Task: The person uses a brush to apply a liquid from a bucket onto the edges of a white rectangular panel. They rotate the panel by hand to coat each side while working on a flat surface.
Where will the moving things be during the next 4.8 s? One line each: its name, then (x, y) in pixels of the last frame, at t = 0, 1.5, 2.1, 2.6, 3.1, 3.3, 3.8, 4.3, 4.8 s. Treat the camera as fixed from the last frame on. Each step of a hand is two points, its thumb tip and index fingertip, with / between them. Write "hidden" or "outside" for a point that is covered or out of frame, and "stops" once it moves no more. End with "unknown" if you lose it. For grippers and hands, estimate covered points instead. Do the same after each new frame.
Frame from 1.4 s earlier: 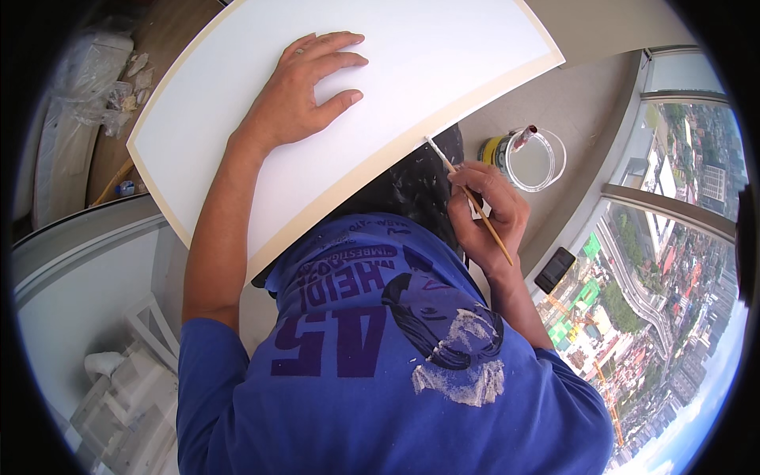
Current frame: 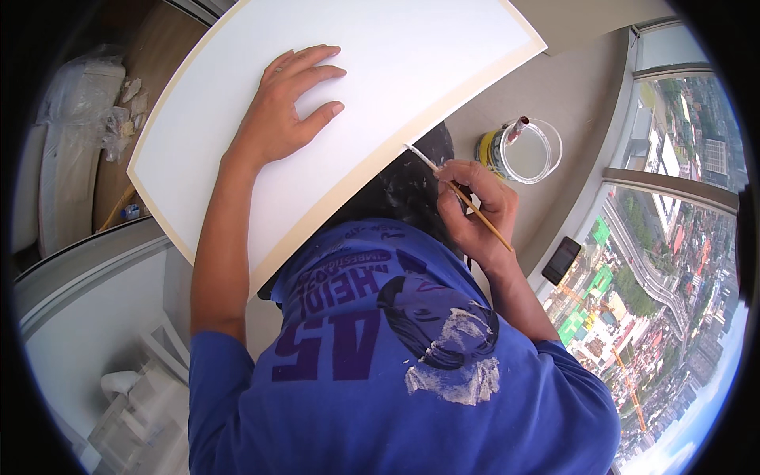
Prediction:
white rectangular panel with taped borders: (318, 107) (336, 92) (332, 93) (332, 94) (331, 94) (331, 94) stops
thin wooden paintbrush: (460, 196) (481, 176) (468, 187) (467, 191) (463, 198) (465, 193) (450, 206) (460, 172) (442, 182)
right hand: (446, 190)/(443, 176) (467, 168)/(467, 155) (454, 179)/(453, 166) (449, 184)/(449, 171) (448, 186)/(447, 173) (448, 188)/(447, 175) (435, 194)/(433, 184) (466, 161)/(460, 122) (448, 173)/(442, 121)

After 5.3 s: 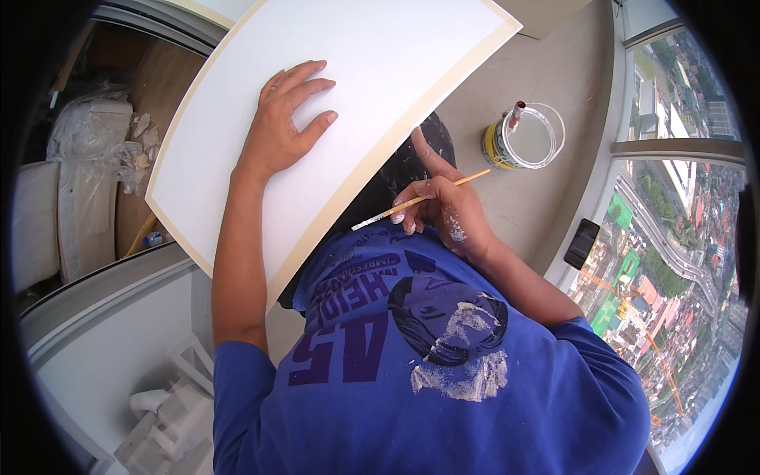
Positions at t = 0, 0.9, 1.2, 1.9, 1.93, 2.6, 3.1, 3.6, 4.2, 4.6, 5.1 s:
white rectangular panel with taped borders: (316, 113) (323, 104) (323, 98) (311, 95) (311, 96) (310, 103) (309, 100) (301, 108) (307, 113) (310, 118) (311, 130)
thin wooden paintbrush: (422, 198) (526, 126) (584, 98) (536, 94) (533, 94) (486, 94) (488, 102) (477, 98) (459, 82) (460, 84) (467, 92)
left hand: (328, 114)/(329, 86) (312, 106)/(312, 79) (245, 99)/(237, 80) (207, 120)/(181, 108) (207, 120)/(180, 108) (223, 129)/(175, 112) (226, 126)/(196, 109) (220, 132)/(184, 114) (215, 140)/(173, 124) (213, 143)/(172, 127) (210, 149)/(177, 137)
right hand: (425, 189)/(413, 135) (559, 129)/(525, 93) (607, 116)/(590, 95) (488, 81)/(478, 76) (487, 81)/(477, 76) (488, 83)/(473, 74) (513, 91)/(475, 87) (499, 87)/(464, 82) (494, 70)/(451, 67) (488, 72)/(450, 69) (500, 87)/(464, 84)

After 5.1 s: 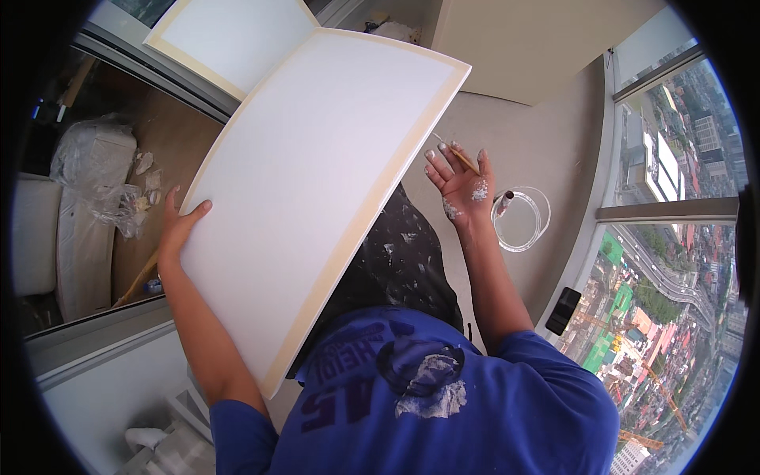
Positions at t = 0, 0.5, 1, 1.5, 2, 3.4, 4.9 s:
white rectangular panel with taped borders: (306, 190) (311, 170) (305, 173) (306, 171) (317, 177) (297, 218) (299, 231)
thin wooden paintbrush: (457, 154) (548, 233) (546, 240) (543, 247) (540, 253) (503, 237) (436, 267)
left hand: (209, 201)/(178, 183) (200, 176)/(178, 162) (205, 174)/(192, 154) (221, 170)/(205, 145) (299, 189)/(290, 141) (308, 187)/(298, 145) (318, 199)/(298, 145)
right hand: (489, 148)/(454, 146) (539, 222)/(537, 223) (509, 211)/(508, 219) (506, 212)/(506, 215) (533, 249)/(532, 247) (503, 239)/(501, 227) (426, 265)/(422, 258)

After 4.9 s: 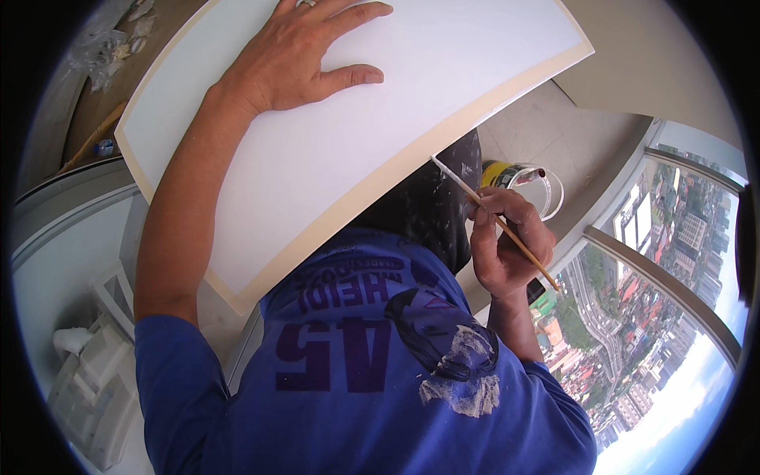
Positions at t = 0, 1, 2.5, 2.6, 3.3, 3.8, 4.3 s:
white rectangular panel with taped borders: (327, 109) hidden (337, 104) stops
thin wooden paintbrush: (496, 220) (506, 211) (508, 204) (509, 203) (518, 194) (517, 200) (518, 192)
right hand: (483, 212)/(486, 204) (491, 204)/(494, 191) (496, 195)/(499, 186) (497, 192)/(501, 183) (503, 184)/(509, 176) (503, 192)/(508, 183) (506, 183)/(509, 173)

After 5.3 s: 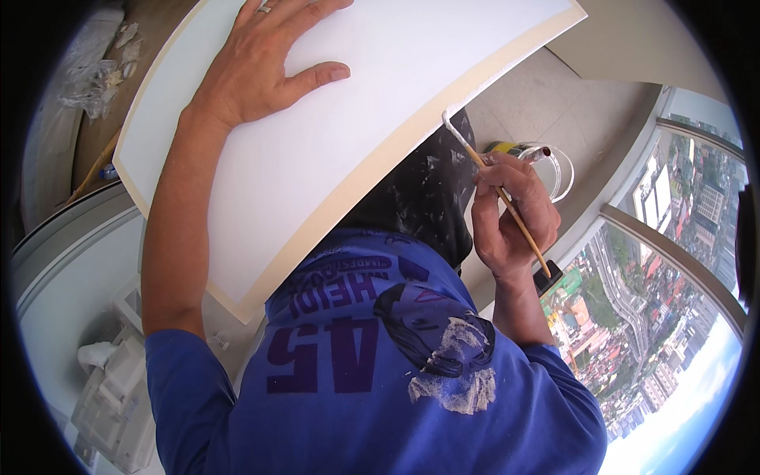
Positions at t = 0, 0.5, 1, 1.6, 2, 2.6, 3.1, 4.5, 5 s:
white rectangular panel with taped borders: (311, 104) (312, 104) (314, 104) (314, 104) (322, 87) (328, 78) (327, 79) (307, 104) (307, 104)
thin wooden paintbrush: (500, 190) (503, 188) (518, 180) (517, 184) (581, 181) (549, 170) (534, 166) (520, 186) (515, 185)
right hand: (486, 183)/(487, 175) (492, 180)/(491, 169) (501, 173)/(504, 161) (497, 174)/(502, 165) (581, 175)/(574, 163) (526, 158)/(526, 161) (530, 161)/(530, 162) (506, 181)/(512, 172) (501, 182)/(505, 170)

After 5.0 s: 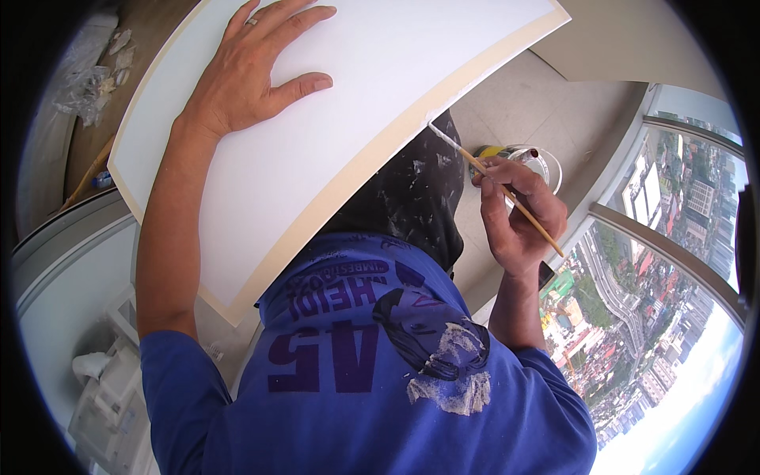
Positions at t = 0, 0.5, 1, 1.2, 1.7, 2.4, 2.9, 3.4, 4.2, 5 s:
white rectangular panel with taped borders: (296, 111) (296, 111) (297, 111) (297, 111) (297, 110) (297, 110) (307, 96) (303, 96) (297, 105) (288, 64)
thin wooden paintbrush: (500, 185) (506, 179) (499, 185) (499, 184) (490, 192) (472, 211) (504, 173) (465, 192) (422, 230) (532, 167)
right hand: (486, 183)/(489, 171) (493, 176)/(496, 167) (485, 183)/(488, 174) (486, 179)/(488, 170) (477, 191)/(480, 179) (459, 209)/(459, 199) (512, 175)/(509, 169) (463, 192)/(457, 191) (419, 229)/(408, 232) (547, 181)/(544, 179)

